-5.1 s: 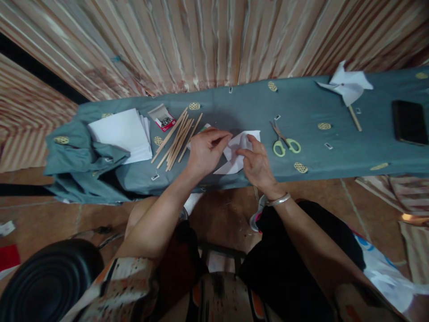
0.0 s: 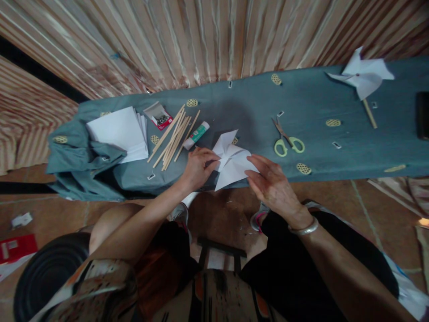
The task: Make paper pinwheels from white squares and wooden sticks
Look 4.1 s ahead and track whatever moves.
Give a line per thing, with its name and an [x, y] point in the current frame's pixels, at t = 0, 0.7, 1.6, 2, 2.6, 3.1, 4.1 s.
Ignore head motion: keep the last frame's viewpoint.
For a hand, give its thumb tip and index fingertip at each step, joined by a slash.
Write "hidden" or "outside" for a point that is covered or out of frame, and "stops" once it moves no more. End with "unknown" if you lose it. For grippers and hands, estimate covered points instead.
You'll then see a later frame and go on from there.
left hand: [218, 162]/[220, 162] [219, 160]/[219, 162] [225, 165]/[226, 164] [227, 170]/[227, 165] [228, 170]/[227, 165] [227, 169]/[227, 165] [227, 167]/[227, 164]
right hand: [251, 179]/[244, 175] [250, 179]/[242, 176] [257, 174]/[250, 169] [258, 173]/[254, 170] [259, 171]/[250, 163] [259, 171]/[248, 164] [233, 163]/[228, 158]

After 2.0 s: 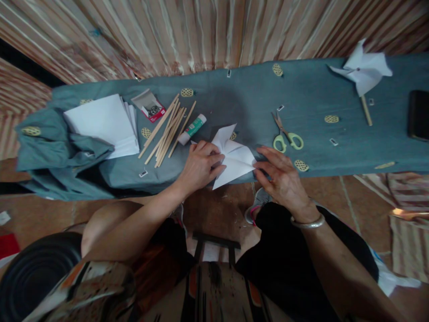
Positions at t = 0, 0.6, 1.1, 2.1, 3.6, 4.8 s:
right hand: [256, 170]/[252, 167] [257, 168]/[249, 160] [258, 169]/[247, 161] [231, 160]/[226, 154] [233, 165]/[226, 161] [224, 163]/[221, 157]

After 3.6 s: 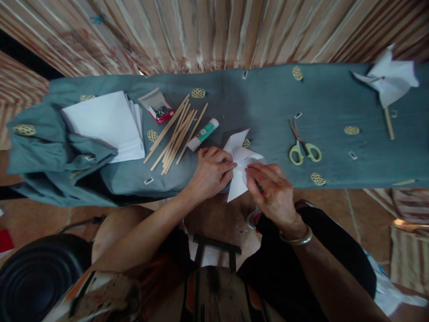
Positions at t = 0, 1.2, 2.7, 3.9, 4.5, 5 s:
right hand: [248, 177]/[240, 171] [238, 173]/[234, 166] [238, 173]/[238, 165] [242, 160]/[238, 150] [237, 159]/[236, 146] [241, 159]/[237, 145]

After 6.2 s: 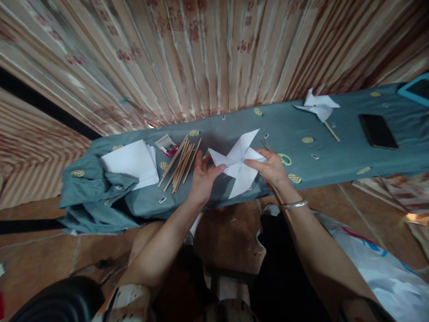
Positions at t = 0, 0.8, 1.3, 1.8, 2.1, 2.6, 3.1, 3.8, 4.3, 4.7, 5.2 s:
white paper pinwheel: [239, 163] [237, 166] [203, 146] [127, 139] [111, 138] [105, 140] [99, 142] [187, 157] [220, 161] [191, 140] [191, 143]
small metal thumbtack: hidden hidden hidden hidden hidden hidden hidden [197, 174] [224, 175] [240, 163] [243, 165]
left hand: [225, 166]/[206, 149] [242, 167]/[235, 164] [206, 149]/[198, 143] [132, 139]/[121, 137] [116, 140]/[107, 136] [106, 140]/[94, 135] [101, 142]/[99, 143] [188, 158]/[185, 156] [224, 163]/[219, 162] [194, 142]/[187, 138] [195, 145]/[189, 141]
right hand: [243, 161]/[245, 154] [241, 165]/[243, 157] [252, 153]/[248, 150] [227, 154]/[225, 154] [198, 163]/[196, 163] [168, 150]/[170, 150] [167, 147]/[167, 150] [196, 176]/[204, 170] [225, 178]/[223, 178] [243, 167]/[239, 168] [245, 168]/[242, 167]

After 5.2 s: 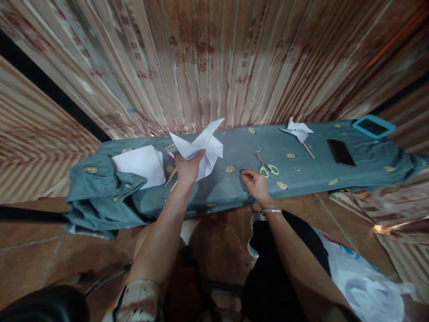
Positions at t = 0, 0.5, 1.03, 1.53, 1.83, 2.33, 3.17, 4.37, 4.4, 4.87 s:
white paper pinwheel: [201, 149] [210, 153] [235, 166] [242, 170] [247, 172] [247, 173] [245, 174] [239, 175] [239, 175] [245, 180]
small metal thumbtack: [240, 173] [234, 173] [241, 170] [250, 172] [252, 173] [252, 174] [251, 175] [243, 177] [243, 177] [247, 181]
left hand: [205, 151]/[199, 148] [213, 154]/[207, 152] [238, 169]/[232, 167] unknown
right hand: [242, 175]/[239, 174] [237, 175]/[233, 176] [244, 172]/[243, 173] [251, 173]/[251, 173] [252, 174]/[253, 174] [254, 175]/[254, 175] [253, 176]/[252, 177] [245, 176]/[249, 167] [245, 176]/[250, 165] [250, 181]/[249, 179]

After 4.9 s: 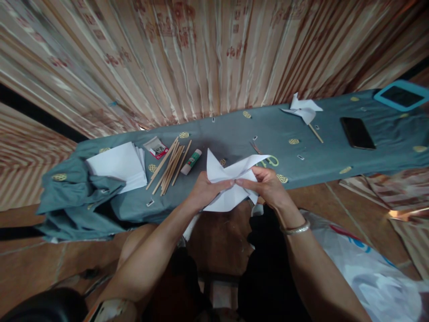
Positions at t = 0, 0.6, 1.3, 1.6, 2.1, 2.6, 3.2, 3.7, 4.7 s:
white paper pinwheel: [233, 180] [230, 178] [229, 179] [228, 179] [227, 180] [227, 180] [229, 177] [224, 180] [218, 179]
left hand: [237, 183]/[230, 180] [235, 181]/[228, 179] [230, 180]/[229, 178] [231, 180]/[227, 179] [229, 180]/[227, 179] [229, 180]/[224, 181] [231, 179]/[230, 174] [229, 178]/[227, 176] [222, 179]/[219, 179]
right hand: [236, 182]/[237, 178] [233, 181]/[234, 177] [233, 181]/[235, 177] [233, 180]/[235, 179] [231, 180]/[233, 178] [229, 180]/[233, 179] [232, 179]/[235, 177] [229, 180]/[232, 177] [221, 179]/[223, 179]

